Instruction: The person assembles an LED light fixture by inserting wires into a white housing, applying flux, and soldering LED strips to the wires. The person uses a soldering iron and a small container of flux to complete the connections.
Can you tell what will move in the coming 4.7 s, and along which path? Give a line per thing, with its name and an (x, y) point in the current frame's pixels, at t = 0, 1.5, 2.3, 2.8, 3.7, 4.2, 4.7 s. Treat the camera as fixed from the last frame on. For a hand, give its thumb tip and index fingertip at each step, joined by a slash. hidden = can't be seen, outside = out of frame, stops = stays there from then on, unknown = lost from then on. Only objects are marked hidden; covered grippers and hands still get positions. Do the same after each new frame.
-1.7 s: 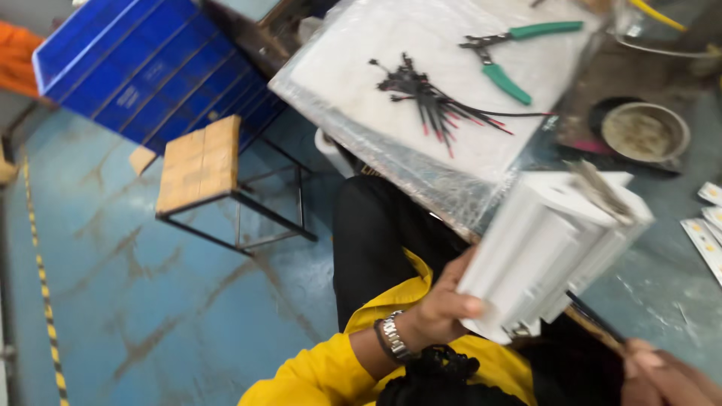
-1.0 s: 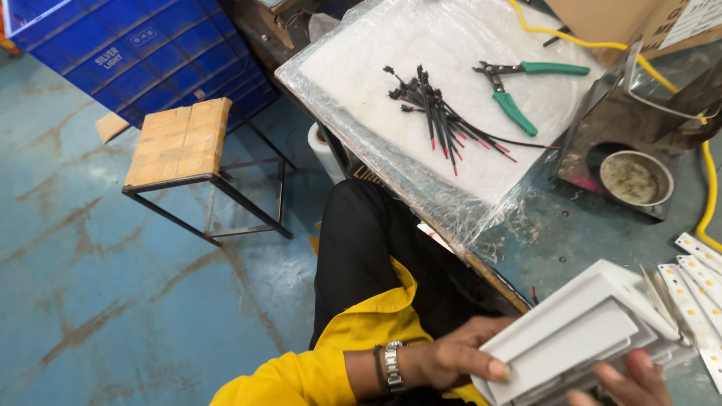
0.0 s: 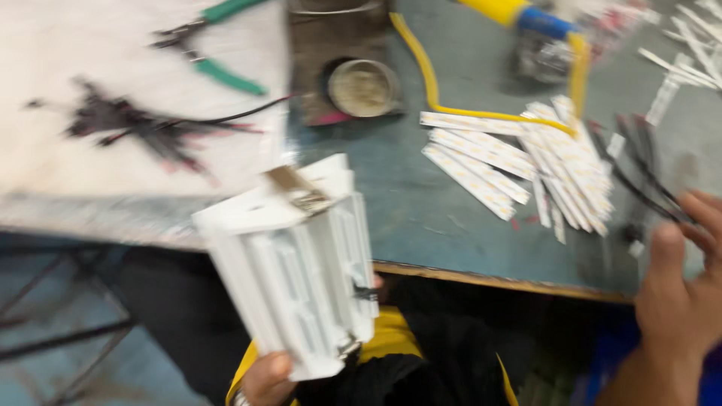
white light fixture housing: (296, 271) (335, 241) (322, 253) (311, 261) (407, 264) (439, 253) (466, 228)
black connector wire with red tip: (364, 293) (376, 265) (374, 274) (370, 284) (345, 272) (325, 262) (355, 239)
black connector wire with red tip: (649, 198) (394, 310) (358, 334) (341, 332) (459, 298) (406, 279) (425, 243)
left hand: (286, 347)/(315, 312) (301, 304)/(352, 229) (302, 330)/(345, 256) (299, 343)/(341, 275) (397, 357)/(402, 252) (429, 341)/(391, 232) (448, 319)/(418, 223)
right hand: (670, 227)/(686, 212) (431, 345)/(442, 333) (394, 372)/(398, 357) (385, 378)/(388, 360) (490, 307)/(497, 294) (475, 284)/(474, 274) (506, 258)/(504, 209)

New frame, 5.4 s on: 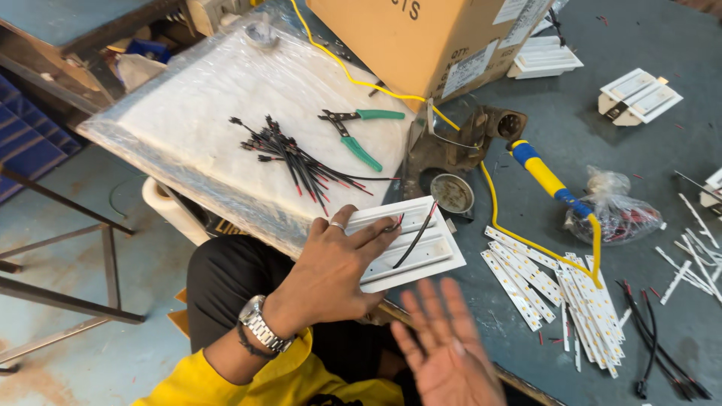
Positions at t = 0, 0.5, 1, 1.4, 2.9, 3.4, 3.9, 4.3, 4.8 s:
white light fixture housing: (404, 242) (406, 253) (422, 261) stops
black connector wire with red tip: (394, 224) (402, 237) (427, 241) stops
black connector wire with red tip: (414, 240) (416, 268) (441, 289) (446, 290) hidden hidden hidden (419, 314) (462, 316)
round metal flux tin: (451, 193) (451, 193) (451, 193) (451, 193) (451, 193) (451, 187) (559, 277) outside (498, 391)
left hand: (377, 292)/(394, 225) (372, 304)/(400, 240) (411, 312)/(423, 271) (430, 295)/(434, 285) unknown
right hand: (458, 330)/(447, 276) (427, 268)/(428, 259) (428, 290)/(433, 280) (468, 312)/(469, 288) (392, 212)/(408, 147) (386, 196)/(430, 134) (420, 287)/(475, 217) outside/(553, 389) outside/(537, 386)

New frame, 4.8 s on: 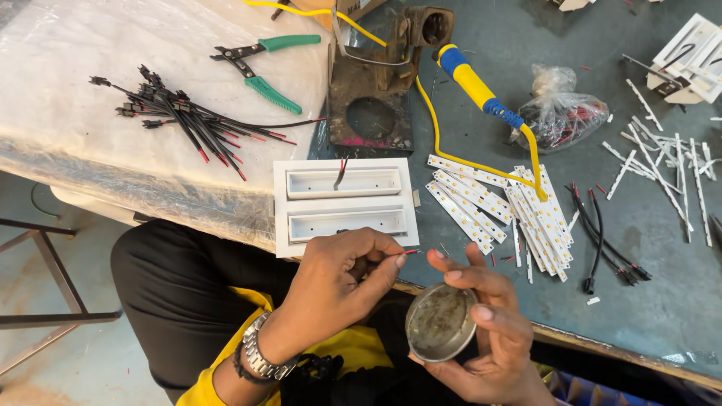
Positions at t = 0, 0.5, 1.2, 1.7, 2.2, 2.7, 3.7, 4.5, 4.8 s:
black connector wire with red tip: (404, 253) (401, 248) (353, 238) stops
round metal flux tin: (441, 321) (423, 325) (458, 261) (468, 258) (457, 254) (458, 258) (465, 258) (461, 270) (470, 259)
right hand: (412, 354)/(477, 310) (400, 357)/(454, 305) (428, 282)/(505, 240) (430, 280)/(522, 232) (422, 279)/(508, 214) (424, 282)/(511, 218) (430, 279)/(526, 230) (431, 291)/(522, 246) (439, 280)/(534, 237)

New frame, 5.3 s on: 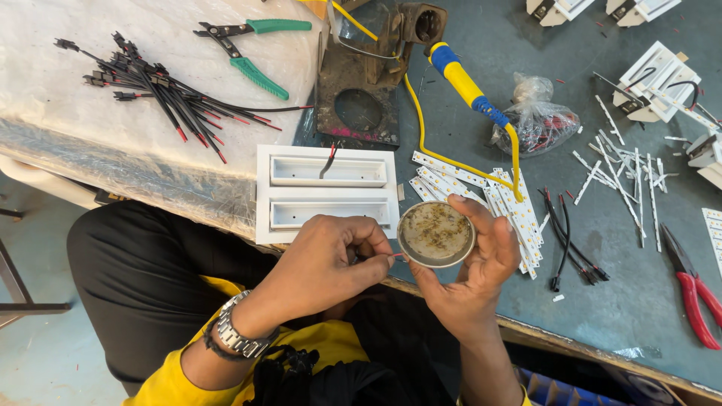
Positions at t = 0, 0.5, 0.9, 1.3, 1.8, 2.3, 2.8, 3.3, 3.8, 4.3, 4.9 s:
black connector wire with red tip: (396, 255) (395, 250) (392, 247) (392, 245) (392, 243) (381, 254) (333, 228) (331, 238) (323, 243) (321, 238) (319, 199)
round metal flux tin: (435, 233) (438, 236) (437, 241) (437, 245) (436, 249) (458, 213) (393, 115) (375, 113) stops
white LED strip: (453, 188) (453, 188) (453, 188) (453, 188) (453, 188) (453, 188) (453, 188) (453, 188) (453, 188) (446, 188) (398, 227)
left hand: (384, 267)/(384, 262) (383, 260)/(385, 255) (381, 257)/(384, 253) (380, 255)/(381, 252) (380, 253)/(380, 251) (372, 263)/(366, 263) (349, 277)/(341, 276) (357, 296)/(358, 289) (343, 295)/(340, 289) (325, 298)/(322, 291) (298, 217)/(296, 218)
right hand: (409, 257)/(502, 221) (409, 256)/(508, 227) (409, 258)/(507, 234) (410, 263)/(503, 239) (410, 268)/(504, 243) (434, 236)/(480, 172) (378, 145)/(400, 74) (432, 217)/(426, 172) (446, 211)/(449, 183) (453, 204)/(451, 176) (428, 235)/(446, 218)

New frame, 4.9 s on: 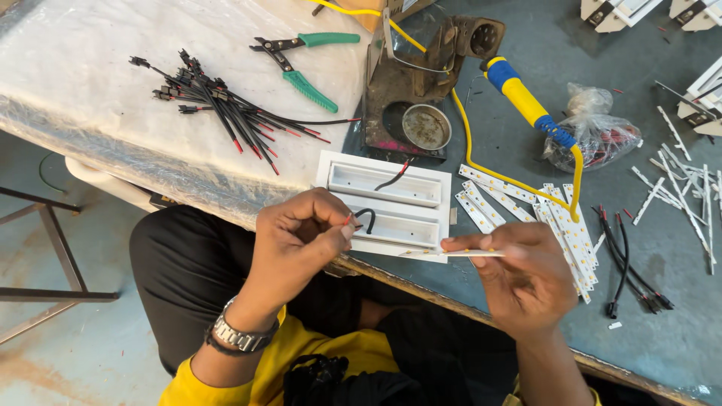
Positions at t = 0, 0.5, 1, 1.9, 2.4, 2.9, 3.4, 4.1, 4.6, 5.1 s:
black connector wire with red tip: (368, 214) (371, 216) (378, 214) (372, 217) (367, 220) (367, 219) (373, 213) (377, 215) (383, 215) (385, 214)
white LED strip: (460, 254) (427, 240) (430, 224) (435, 230) (435, 233) (439, 236) (433, 239) (439, 238) (435, 239) (432, 232)
yellow and blue soldering iron: (523, 100) (523, 100) (523, 100) (523, 100) (523, 100) (523, 100) (523, 100) (523, 100) (523, 104) (657, 106)
left hand: (347, 231)/(345, 232) (360, 239)/(357, 237) (405, 260)/(404, 248) (396, 259)/(395, 250) (387, 260)/(390, 256) (386, 260)/(389, 255) (388, 258)/(386, 255) (390, 269)/(387, 262) (396, 269)/(388, 264) (400, 269)/(392, 263)
right hand: (480, 255)/(504, 241) (468, 230)/(471, 230) (456, 229)/(451, 221) (441, 240)/(431, 216) (436, 246)/(428, 219) (433, 248)/(425, 221) (435, 245)/(427, 218) (457, 240)/(464, 202) (483, 112)/(517, 76) (688, 133)/(635, 141)

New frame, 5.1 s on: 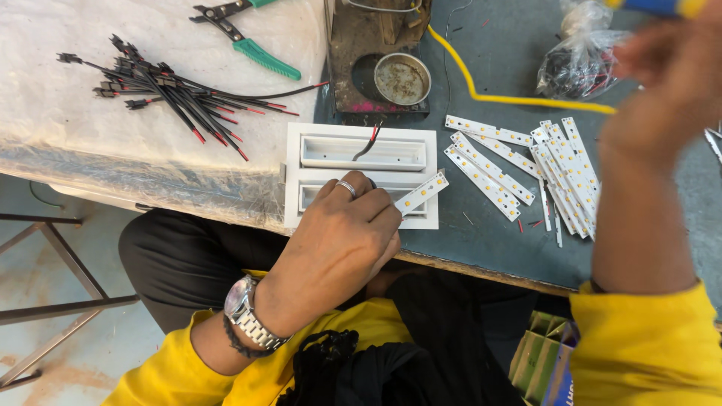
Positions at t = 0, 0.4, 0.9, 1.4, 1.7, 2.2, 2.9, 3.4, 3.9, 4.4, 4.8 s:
yellow and blue soldering iron: (666, 6) (720, 160) (694, 209) (661, 201) (663, 204) (703, 190) (610, 239) (603, 243) (619, 246) (604, 248) (667, 250)
right hand: (703, 33)/(641, 54) (715, 156)/(688, 161) (705, 207)/(666, 215) (677, 202)/(642, 204) (687, 198)/(658, 211) outside/(696, 200) (632, 246)/(596, 231) (613, 253)/(585, 234) (634, 257)/(599, 242) (602, 263)/(572, 243) (629, 260)/(620, 249)

